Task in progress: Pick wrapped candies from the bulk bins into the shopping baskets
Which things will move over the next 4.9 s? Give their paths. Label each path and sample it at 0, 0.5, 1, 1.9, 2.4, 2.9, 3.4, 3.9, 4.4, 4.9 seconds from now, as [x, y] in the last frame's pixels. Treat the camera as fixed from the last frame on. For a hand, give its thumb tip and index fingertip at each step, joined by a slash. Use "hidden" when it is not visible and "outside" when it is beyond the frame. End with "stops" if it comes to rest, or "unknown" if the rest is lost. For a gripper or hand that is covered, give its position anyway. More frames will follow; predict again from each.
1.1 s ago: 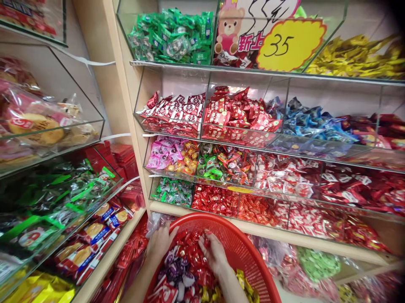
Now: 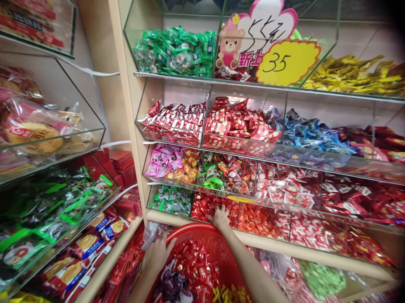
red plastic basket: [206, 270] [206, 270] [208, 276] [211, 280] [210, 282] [211, 283] [210, 283] [210, 281] [208, 272] [205, 264]
handful of red wrapped candies: hidden [216, 210] [210, 223] [194, 254] hidden hidden hidden hidden hidden hidden

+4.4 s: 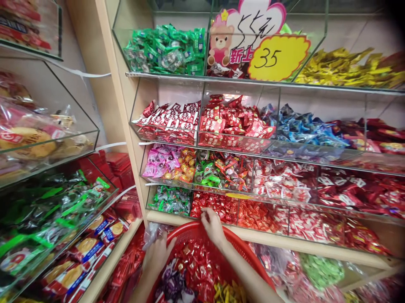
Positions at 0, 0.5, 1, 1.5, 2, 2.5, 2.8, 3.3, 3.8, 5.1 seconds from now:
red plastic basket: [209, 269] [206, 262] [204, 260] [206, 265] [212, 275] [212, 277] stops
handful of red wrapped candies: hidden hidden [203, 204] [214, 201] [205, 234] [195, 249] hidden hidden hidden hidden
right hand: [203, 216]/[200, 211] [194, 210]/[195, 199] [199, 208]/[198, 200] [208, 199]/[209, 197] [197, 234]/[198, 230] [186, 250]/[187, 245] [187, 247]/[188, 244] [187, 255]/[192, 260] [197, 237]/[198, 242] [191, 235]/[190, 224]

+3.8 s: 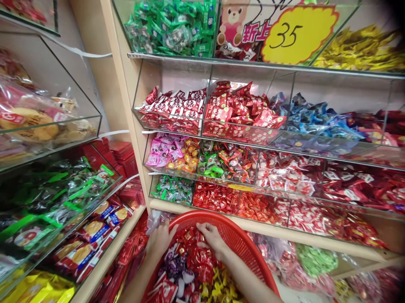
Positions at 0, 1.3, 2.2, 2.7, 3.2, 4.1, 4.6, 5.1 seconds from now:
red plastic basket: [211, 263] [211, 262] [210, 261] [210, 259] [210, 255] [209, 248] [208, 244] [206, 249]
handful of red wrapped candies: hidden hidden hidden hidden hidden hidden [203, 200] [214, 197]
right hand: [198, 224]/[199, 229] [192, 222]/[191, 212] [202, 231]/[202, 229] [201, 229]/[200, 231] [200, 198]/[206, 193] [195, 202]/[200, 197] [199, 203]/[202, 198] [211, 191]/[212, 191]

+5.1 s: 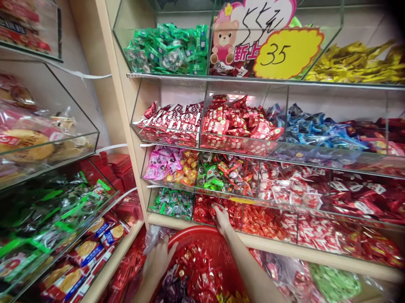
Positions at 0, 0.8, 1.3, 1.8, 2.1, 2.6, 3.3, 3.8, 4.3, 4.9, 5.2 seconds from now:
red plastic basket: [209, 272] [211, 292] [212, 294] [213, 292] [213, 290] [213, 290] [213, 289] [213, 285] stops
handful of red wrapped candies: [216, 210] [213, 245] hidden hidden hidden hidden hidden hidden hidden hidden hidden
right hand: [213, 204]/[214, 204] [205, 245]/[205, 244] outside outside outside/[208, 298] [206, 264]/[205, 260] [201, 272]/[203, 267] [199, 282]/[196, 279] [200, 282]/[195, 278] [204, 292]/[193, 274] [201, 295]/[192, 278]

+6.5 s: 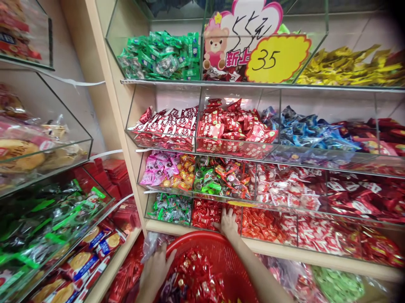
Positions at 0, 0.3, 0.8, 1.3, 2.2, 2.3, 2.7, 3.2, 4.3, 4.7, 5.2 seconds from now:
red plastic basket: [209, 274] [208, 273] [209, 273] [209, 272] [210, 272] [210, 273] [210, 277] [210, 282] [215, 288] stops
handful of red wrapped candies: hidden hidden hidden [221, 216] [227, 212] [227, 214] [223, 218] [225, 221] [202, 257] hidden hidden
right hand: [213, 222]/[224, 207] [213, 222]/[222, 208] [215, 222]/[219, 211] [218, 218]/[219, 212] [221, 207]/[223, 208] [223, 205]/[224, 207] [223, 205]/[224, 208] [223, 206]/[224, 209] [193, 252]/[194, 257] [188, 259]/[193, 265] [202, 246]/[199, 250]

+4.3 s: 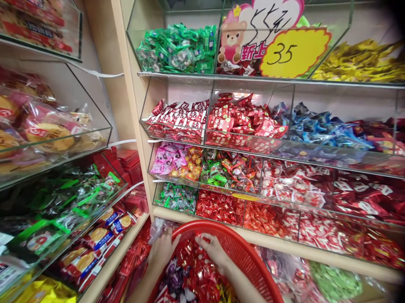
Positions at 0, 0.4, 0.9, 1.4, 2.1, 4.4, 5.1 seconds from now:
right hand: [197, 236]/[198, 241] [192, 242]/[197, 248] [205, 232]/[202, 235] [196, 244]/[200, 242] [212, 245]/[213, 239] [218, 255]/[215, 250] [213, 212]/[226, 201]

